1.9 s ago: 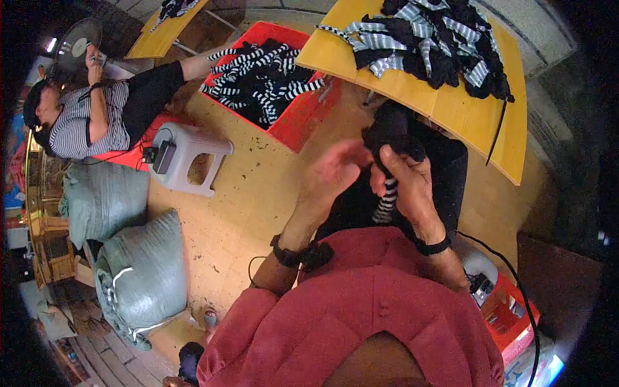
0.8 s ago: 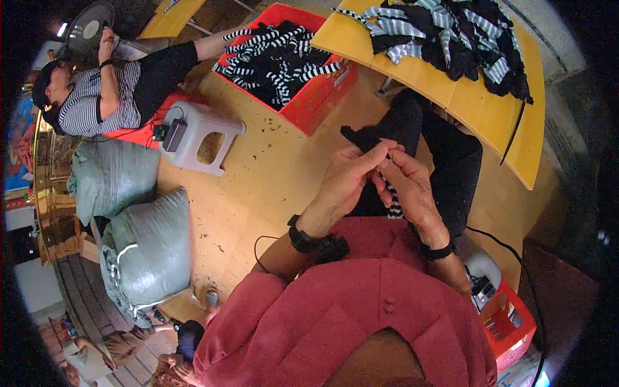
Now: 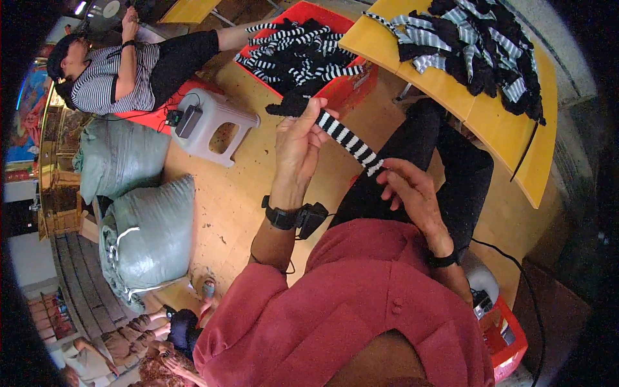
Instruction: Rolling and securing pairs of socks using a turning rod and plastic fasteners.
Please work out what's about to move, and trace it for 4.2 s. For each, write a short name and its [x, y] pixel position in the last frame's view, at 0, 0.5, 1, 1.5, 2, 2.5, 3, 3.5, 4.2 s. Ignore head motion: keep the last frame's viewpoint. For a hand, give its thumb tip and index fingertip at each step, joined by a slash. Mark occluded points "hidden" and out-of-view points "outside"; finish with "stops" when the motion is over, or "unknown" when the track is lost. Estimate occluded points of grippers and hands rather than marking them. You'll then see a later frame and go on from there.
black-and-white striped sock: [334, 129] [353, 133] [356, 145] [375, 174] [383, 170] [395, 159] [341, 140] [320, 71] [320, 71]
left hand: [312, 101]/[323, 102] [351, 117]/[354, 112] [345, 118]/[366, 116] [390, 141]/[403, 158] [395, 137]/[399, 149] [363, 189]/[371, 185] [320, 152]/[329, 139] [304, 89]/[298, 76] [397, 140]/[402, 137]
right hand: [393, 173]/[383, 168] [380, 174]/[374, 179] [378, 189]/[385, 182] [408, 170]/[407, 138] [416, 149]/[411, 150] [436, 131]/[428, 140] [401, 145]/[402, 138] [445, 120]/[444, 115] [432, 65]/[434, 60]

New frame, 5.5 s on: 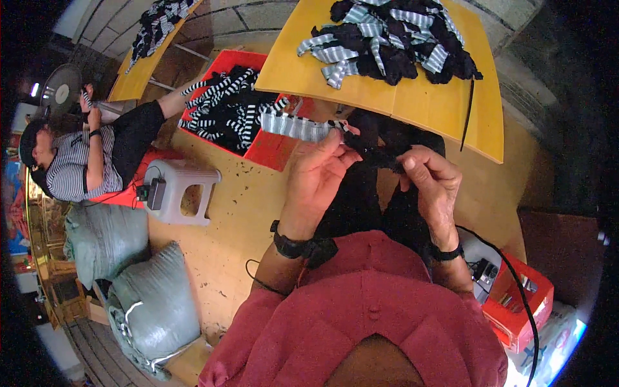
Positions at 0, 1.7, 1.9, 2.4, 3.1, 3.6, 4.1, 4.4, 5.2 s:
black-and-white striped sock: [334, 133] [382, 165] [372, 166] [373, 178] [366, 189] [374, 177] [370, 179] [372, 192] [356, 166]
left hand: [329, 133]/[342, 125] [352, 179]/[349, 171] [358, 160]/[366, 171] [372, 178]/[372, 179] [364, 185]/[361, 192] [365, 185]/[362, 183] [368, 192]/[365, 187] [370, 194]/[369, 190] [370, 197]/[358, 187]
right hand: [403, 164]/[403, 161] [391, 162]/[396, 157] [386, 171]/[389, 164] [385, 179]/[379, 171] [372, 187]/[369, 186] [379, 192]/[378, 192] [372, 200]/[379, 193] [367, 209]/[372, 196] [383, 192]/[383, 192]

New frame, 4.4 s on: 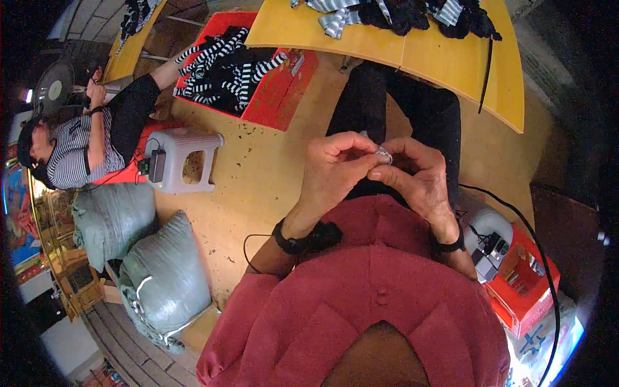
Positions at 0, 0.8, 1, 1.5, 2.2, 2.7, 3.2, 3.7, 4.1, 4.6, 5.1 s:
black-and-white striped sock: [379, 152] [359, 122] [371, 124] [385, 134] [370, 122] [378, 130] [372, 123] [380, 137] [374, 144] [378, 149] [387, 152]
left hand: [377, 155]/[376, 150] [377, 159]/[362, 145] [384, 163]/[373, 148] [381, 159]/[381, 147] [367, 165]/[360, 142] [364, 147]/[359, 135] [368, 158]/[360, 142] [367, 151]/[364, 142] [352, 149]/[351, 141] [364, 162]/[365, 144] [368, 159]/[368, 152]
right hand: [374, 171]/[380, 157] [392, 152]/[392, 152] [398, 152]/[397, 145] [408, 155]/[408, 150] [391, 148]/[390, 146] [391, 153]/[390, 151] [391, 148]/[390, 145] [394, 156]/[393, 154] [382, 166]/[388, 159] [395, 163]/[398, 159] [393, 169]/[400, 161]

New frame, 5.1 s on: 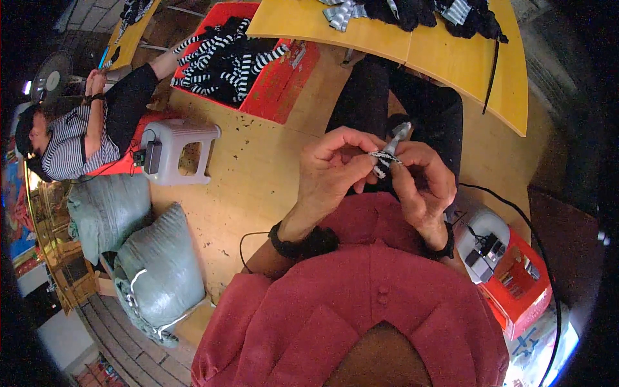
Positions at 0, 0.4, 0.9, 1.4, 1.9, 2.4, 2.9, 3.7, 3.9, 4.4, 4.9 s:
black-and-white striped sock: [391, 149] [385, 155] [387, 161] [383, 166] [381, 166] [388, 168] [385, 165] [389, 163] [381, 160] [391, 162] [378, 156]
left hand: [372, 156]/[371, 149] [366, 160]/[363, 145] [373, 169]/[373, 150] [369, 171]/[368, 154] [370, 163]/[372, 154] [372, 162]/[369, 157] [372, 163]/[372, 139] [378, 166]/[375, 157] [367, 152]/[364, 142] [374, 155]/[371, 147] [366, 147]/[363, 139]
right hand: [397, 167]/[404, 159] [397, 156]/[402, 149] [406, 163]/[405, 161] [395, 177]/[396, 166] [392, 167]/[395, 164] [399, 152]/[402, 150] [412, 156]/[410, 158] [406, 142]/[404, 144] [402, 150]/[400, 150] [399, 141]/[397, 140] [401, 144]/[400, 144]

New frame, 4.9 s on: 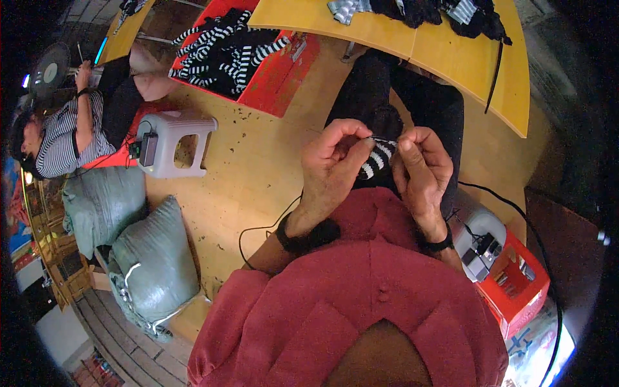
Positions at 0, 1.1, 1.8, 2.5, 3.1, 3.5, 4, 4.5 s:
black-and-white striped sock: [380, 151] [375, 158] [401, 152] [421, 155] [431, 160] [422, 165] [419, 182] [424, 175]
left hand: [368, 142]/[366, 133] [367, 146]/[363, 131] [380, 155]/[380, 142] [408, 148]/[407, 142] [420, 154]/[421, 138] [414, 147]/[412, 138] [415, 161]/[407, 155] [411, 157]/[407, 149]
right hand: [404, 140]/[403, 140] [401, 144]/[399, 144] [416, 137]/[414, 131] [429, 131]/[428, 128] [443, 146]/[443, 144] [432, 150]/[434, 148] [431, 151]/[430, 148] [433, 147]/[429, 145]

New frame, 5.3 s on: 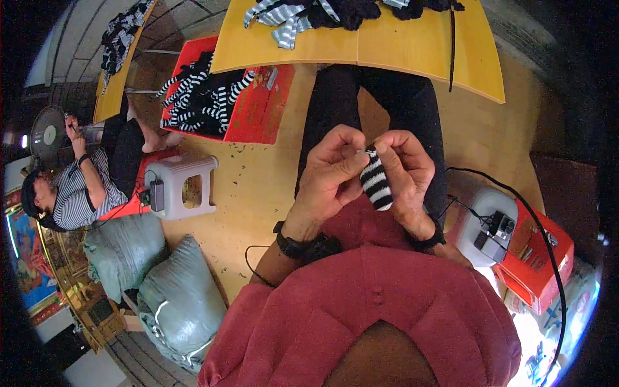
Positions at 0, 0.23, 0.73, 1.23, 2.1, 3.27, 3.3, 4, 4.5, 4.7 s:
black-and-white striped sock: [374, 177] [375, 168] [373, 177] [371, 167] [356, 124] [317, 88] [316, 89] [311, 103] [316, 111] [320, 120]
thin black turning rod: [453, 50] [453, 50] [453, 50] [453, 50] [453, 50] [406, 126] [397, 129] [368, 161] [374, 164] [377, 167]
left hand: [361, 153]/[357, 146] [362, 146]/[358, 142] [362, 146]/[358, 140] [351, 144]/[349, 137] [370, 132]/[363, 101] [296, 63]/[307, 63] [296, 62]/[308, 62] [281, 54]/[298, 74] [287, 57]/[306, 76] [294, 60]/[315, 82]
right hand: [381, 146]/[379, 143] [385, 142]/[385, 139] [381, 146]/[380, 143] [381, 141]/[382, 139] [393, 118]/[390, 120] [433, 186]/[427, 162] [427, 195]/[422, 170] [395, 207]/[391, 183] [395, 211]/[393, 188] [396, 209]/[395, 187]

